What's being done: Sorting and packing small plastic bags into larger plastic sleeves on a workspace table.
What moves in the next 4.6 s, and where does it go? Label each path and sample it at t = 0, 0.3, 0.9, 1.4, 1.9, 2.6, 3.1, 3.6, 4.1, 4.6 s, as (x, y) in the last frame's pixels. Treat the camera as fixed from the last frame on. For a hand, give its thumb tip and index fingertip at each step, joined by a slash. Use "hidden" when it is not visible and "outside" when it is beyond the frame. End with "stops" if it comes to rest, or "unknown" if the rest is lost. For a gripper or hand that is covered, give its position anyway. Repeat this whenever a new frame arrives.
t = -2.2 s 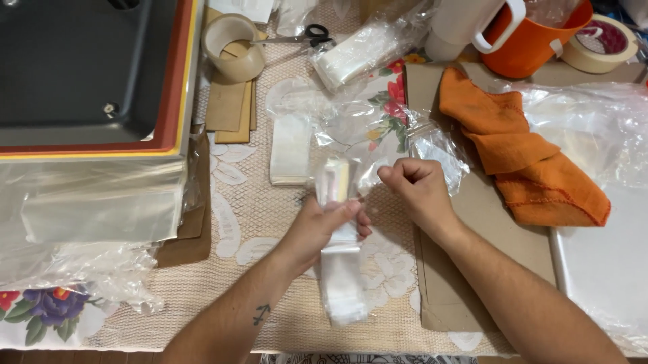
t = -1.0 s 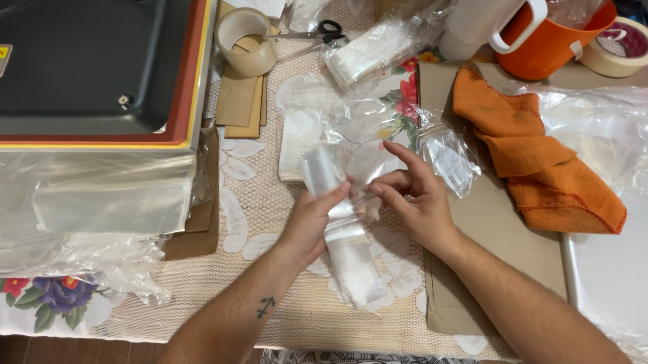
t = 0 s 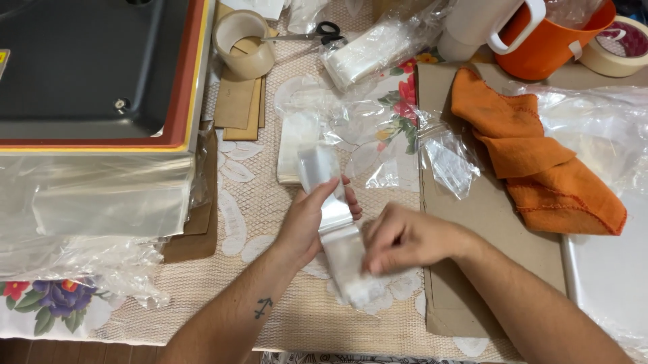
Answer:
bundle of narrow clear plastic bags: (337, 223) (342, 225) (339, 227) (341, 228) (337, 225) (327, 215) (327, 215) (340, 224) (339, 225) (333, 222)
left hand: (335, 177)/(347, 184) (361, 195)/(356, 183) (333, 170)/(355, 186) (372, 206)/(359, 186) (349, 184)/(352, 182) (308, 164)/(330, 175) (311, 168)/(330, 176) (366, 200)/(356, 186) (352, 190)/(349, 188) (329, 175)/(340, 178)
right hand: (363, 274)/(365, 277) (368, 180)/(368, 175) (358, 216)/(359, 220) (346, 203)/(350, 191) (370, 177)/(367, 184) (348, 260)/(351, 257) (351, 234)/(335, 222) (345, 191)/(347, 187) (361, 177)/(360, 190) (366, 275)/(368, 270)

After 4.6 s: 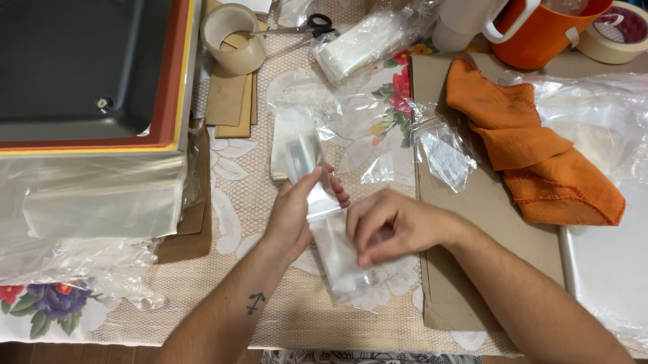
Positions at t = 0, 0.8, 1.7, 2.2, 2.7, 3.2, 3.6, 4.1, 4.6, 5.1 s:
bundle of narrow clear plastic bags: (325, 214) (329, 219) (331, 219) (323, 214) (318, 206) (325, 210) (331, 213) (318, 208) (330, 215) (313, 207)
left hand: (320, 167)/(332, 171) (326, 171)/(338, 176) (354, 187)/(346, 173) (307, 162)/(326, 167) (297, 158)/(320, 164) (324, 171)/(326, 166) (349, 190)/(337, 174) (306, 160)/(320, 164) (356, 190)/(342, 177) (299, 158)/(315, 161)
right hand: (357, 267)/(360, 262) (349, 246)/(353, 244) (343, 186)/(353, 161) (348, 204)/(347, 205) (332, 221)/(325, 214) (323, 210)/(323, 195) (337, 176)/(339, 175) (332, 253)/(329, 248) (339, 179)/(341, 181) (331, 253)/(335, 251)

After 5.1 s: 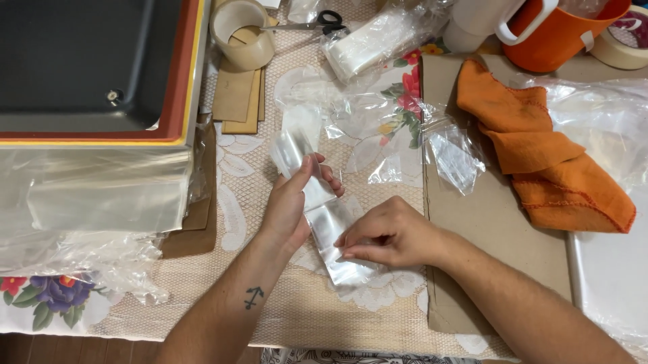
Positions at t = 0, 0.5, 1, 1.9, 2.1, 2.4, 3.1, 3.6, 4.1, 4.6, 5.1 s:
bundle of narrow clear plastic bags: (321, 205) (332, 213) (328, 211) (331, 218) (330, 215) (331, 216) (326, 208) (337, 214) (315, 202) (320, 205) (329, 211)
left hand: (307, 155)/(323, 159) (347, 177)/(342, 172) (306, 153)/(333, 167) (322, 166)/(337, 169) (331, 171)/(340, 168) (344, 175)/(339, 167) (317, 156)/(330, 161) (364, 195)/(354, 174) (300, 151)/(314, 153) (306, 155)/(322, 159) (327, 163)/(336, 167)
right hand: (338, 252)/(342, 251) (345, 187)/(353, 164) (356, 199)/(355, 201) (343, 206)/(335, 201) (346, 208)/(340, 204) (335, 213)/(345, 199) (355, 238)/(355, 236) (351, 178)/(355, 179) (340, 248)/(342, 247) (333, 237)/(327, 213) (335, 199)/(330, 200)

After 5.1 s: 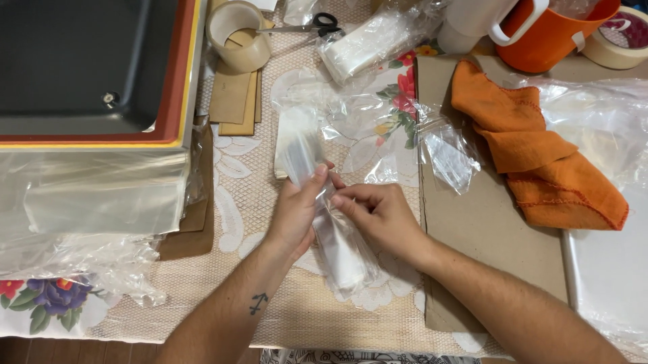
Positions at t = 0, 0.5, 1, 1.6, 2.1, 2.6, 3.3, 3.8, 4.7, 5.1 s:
bundle of narrow clear plastic bags: (325, 212) (329, 214) (304, 202) (312, 210) (313, 212) (317, 208) (317, 210) (315, 208) (332, 215) (315, 204)
small clear plastic bag: hidden hidden hidden hidden (455, 162) (393, 177) (346, 193) (348, 209) (355, 204) (353, 187)
left hand: (323, 165)/(332, 169) (349, 182)/(346, 174) (289, 154)/(308, 155) (304, 157)/(317, 161) (314, 161)/(320, 162) (327, 180)/(325, 160) (338, 184)/(328, 169) (334, 179)/(324, 166) (352, 198)/(343, 170) (332, 176)/(318, 165)
right hand: (330, 200)/(326, 202) (352, 172)/(350, 173) (338, 239)/(330, 223) (371, 188)/(376, 178) (476, 162)/(478, 148) (415, 190)/(393, 174) (356, 190)/(351, 156) (357, 194)/(359, 171) (367, 189)/(363, 160) (388, 179)/(379, 147)

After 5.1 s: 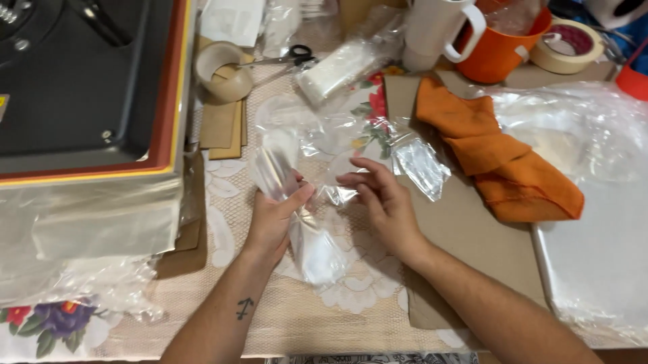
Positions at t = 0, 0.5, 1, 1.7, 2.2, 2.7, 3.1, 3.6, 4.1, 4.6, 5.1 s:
bundle of narrow clear plastic bags: (299, 214) (299, 211) (299, 216) (308, 225) (304, 223) (289, 212) (287, 208) (288, 206) (285, 213) (290, 214) (295, 213)
small clear plastic bag: (332, 196) (330, 205) (328, 210) (307, 201) hidden hidden hidden hidden hidden hidden hidden
small clear plastic bag: (420, 165) (420, 165) (420, 165) (420, 165) (420, 165) (420, 165) (420, 165) (420, 165) (419, 161) (416, 166) (337, 186)
left hand: (312, 187)/(300, 179) (310, 187)/(301, 180) (315, 190)/(308, 182) (277, 174)/(315, 168) (291, 176)/(304, 179) (261, 165)/(286, 161) (263, 162)/(286, 154) (265, 168)/(282, 164) (276, 170)/(290, 170) (278, 172)/(290, 172) (286, 169)/(297, 174)
right hand: (363, 186)/(351, 157) (360, 198)/(343, 187) (345, 217)/(327, 177) (318, 172)/(319, 165) (305, 171)/(308, 155) (304, 242)/(328, 177) (322, 245)/(336, 194) (325, 254)/(329, 210) (422, 182)/(434, 163) (456, 156)/(460, 130) (361, 195)/(354, 173)

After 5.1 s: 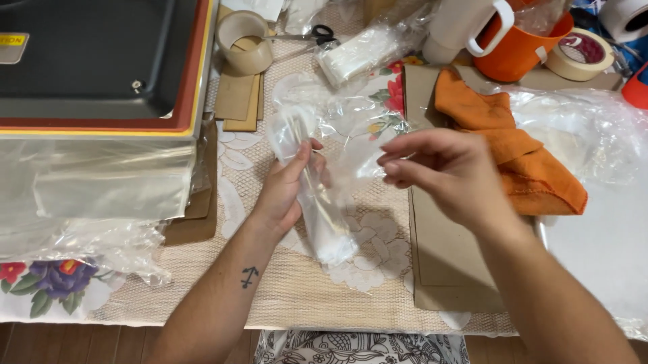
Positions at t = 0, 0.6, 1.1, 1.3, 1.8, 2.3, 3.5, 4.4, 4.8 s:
bundle of narrow clear plastic bags: (314, 188) (315, 195) (322, 200) (321, 201) (313, 187) (305, 185) (302, 188) (312, 195) (325, 203)
small clear plastic bag: (362, 162) (341, 207) (345, 189) (342, 186) (360, 228) (349, 260) (404, 31) hidden hidden
small clear plastic bag: hidden (439, 153) (439, 153) (439, 153) (439, 153) (439, 153) (439, 153) (427, 165) (376, 184)
left hand: (309, 143)/(319, 149) (324, 153)/(325, 154) (349, 177)/(345, 169) (347, 172)/(348, 173) (313, 154)/(319, 157) (302, 150)/(305, 157) (292, 147)/(301, 151) (305, 151)/(315, 159) (304, 152)/(336, 161)
right hand: (390, 170)/(385, 148) (350, 219)/(352, 188) (360, 179)/(356, 172) (356, 173)/(348, 164) (375, 241)/(373, 228) (352, 268)/(350, 266) (418, 23)/(416, 32) (437, 163)/(427, 165) (404, 188)/(419, 197)

